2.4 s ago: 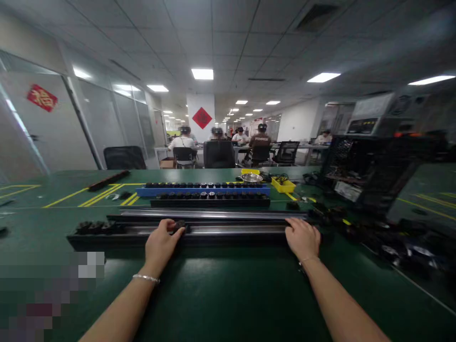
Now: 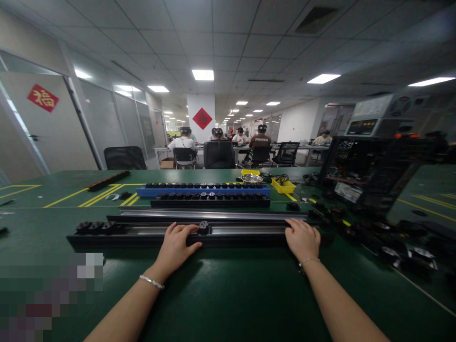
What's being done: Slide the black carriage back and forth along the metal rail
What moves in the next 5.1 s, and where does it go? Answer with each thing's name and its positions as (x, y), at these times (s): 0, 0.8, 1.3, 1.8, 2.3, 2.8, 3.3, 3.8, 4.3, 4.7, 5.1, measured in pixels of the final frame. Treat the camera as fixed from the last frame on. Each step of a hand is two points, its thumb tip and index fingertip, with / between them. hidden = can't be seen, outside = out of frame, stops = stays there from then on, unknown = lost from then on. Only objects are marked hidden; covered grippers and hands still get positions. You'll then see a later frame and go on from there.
small black carriage block: (204, 227) (211, 227) (215, 228) (219, 227) (220, 226) (225, 226) (231, 226) (236, 226) (238, 227) (243, 226) (249, 227)
left hand: (199, 243)/(198, 228) (204, 247)/(206, 229) (206, 249)/(210, 230) (210, 252)/(214, 230) (209, 254)/(216, 231) stops
right hand: (291, 228)/(285, 221) (291, 229)/(286, 221) (291, 228)/(285, 221) (265, 225)/(260, 215) (219, 228)/(221, 222) (223, 227)/(225, 225) (229, 227)/(230, 227) (234, 227)/(234, 226) (235, 228)/(237, 226) (239, 227)/(243, 227) (245, 226)/(249, 226)

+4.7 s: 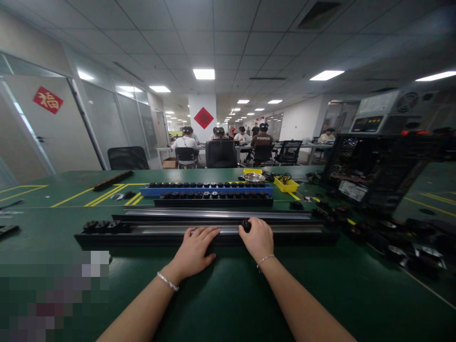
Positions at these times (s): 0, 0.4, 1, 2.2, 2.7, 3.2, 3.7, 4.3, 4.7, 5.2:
small black carriage block: (247, 225) (253, 225) (259, 224) (272, 223) (278, 223) (283, 223) (287, 224) (300, 225) (310, 225) (319, 225)
right hand: (243, 225)/(247, 226) (249, 225)/(253, 225) (256, 225)/(259, 226) (269, 225)/(273, 226) (274, 223)/(280, 224) (280, 224)/(285, 222) (283, 224)/(288, 222) (295, 225)/(300, 223) (306, 225)/(310, 222) (313, 224)/(320, 222)

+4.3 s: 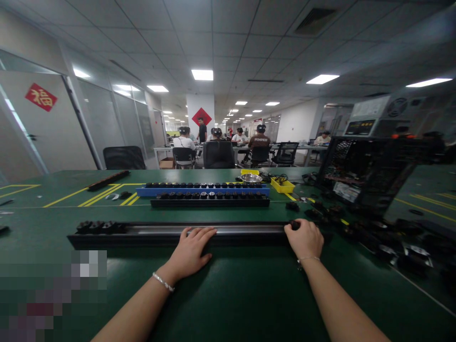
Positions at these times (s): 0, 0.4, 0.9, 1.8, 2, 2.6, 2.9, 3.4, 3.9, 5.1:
small black carriage block: (295, 225) (305, 225) (313, 225) (323, 226) (326, 226) (330, 226) (333, 227) (335, 227) stops
right hand: (290, 225)/(295, 223) (300, 225)/(305, 222) (307, 224)/(314, 222) (317, 224)/(323, 222) (319, 224)/(326, 222) (324, 224)/(327, 221) (325, 225)/(329, 222) (327, 225)/(330, 222) (328, 225)/(331, 222) (330, 224)/(334, 223)

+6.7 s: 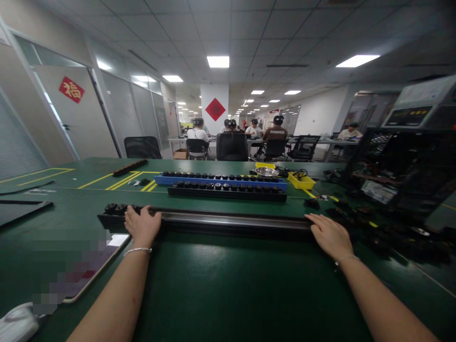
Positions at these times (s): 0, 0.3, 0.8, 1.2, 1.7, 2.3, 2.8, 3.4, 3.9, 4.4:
small black carriage block: (135, 209) (135, 209) (136, 210) (139, 210) (144, 210) (148, 211) (151, 211) (156, 210) (159, 210) (162, 211)
left hand: (158, 212)/(148, 208) (154, 211)/(144, 207) (152, 210)/(145, 208) (153, 210)/(148, 208) (152, 210)/(150, 206) (155, 209)/(141, 207) (158, 209)/(144, 206) (162, 210)/(149, 205) (165, 209)/(153, 204) (167, 210)/(155, 204)

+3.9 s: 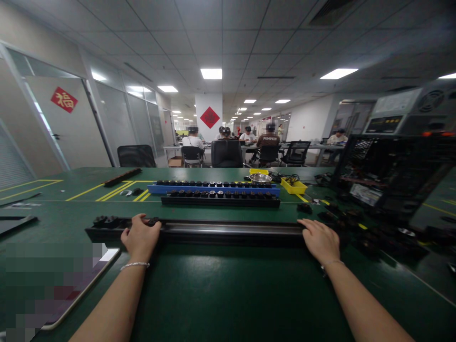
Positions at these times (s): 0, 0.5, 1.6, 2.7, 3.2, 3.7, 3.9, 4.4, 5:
small black carriage block: (150, 222) (152, 223) (159, 222) (167, 223) (173, 222) (179, 223) (180, 223) (184, 223) (189, 224)
left hand: (157, 220)/(145, 215) (159, 221)/(147, 215) (165, 221)/(154, 214) (172, 221)/(161, 214) (178, 222)/(167, 214) (183, 223)/(173, 215) (185, 223)/(175, 215) (187, 224)/(178, 216) (190, 226)/(184, 217)

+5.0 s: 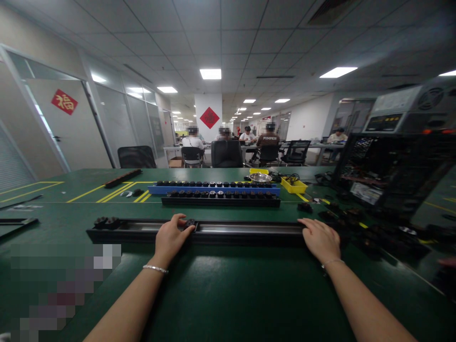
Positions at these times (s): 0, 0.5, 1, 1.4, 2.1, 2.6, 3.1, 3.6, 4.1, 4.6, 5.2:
small black carriage block: (190, 224) (195, 225) (200, 225) (204, 226) (209, 227) (214, 226) (218, 227) (223, 227) (225, 226) (229, 226) (231, 226)
left hand: (191, 226)/(184, 218) (194, 227)/(190, 224) (197, 228)/(194, 226) (200, 230)/(198, 226) (205, 234)/(205, 227) (209, 239)/(211, 231) (212, 241)/(215, 230) (216, 247)/(220, 230) (217, 250)/(223, 231) (221, 253)/(226, 231) (221, 254)/(228, 231)
right hand: (308, 228)/(299, 221) (307, 228)/(299, 220) (307, 228)/(299, 221) (308, 228)/(299, 220) (308, 228)/(299, 221) (308, 228)/(299, 221) (308, 228)/(299, 221) (307, 228)/(299, 220) (308, 228)/(299, 221) (301, 227)/(293, 220) (243, 228)/(243, 219)

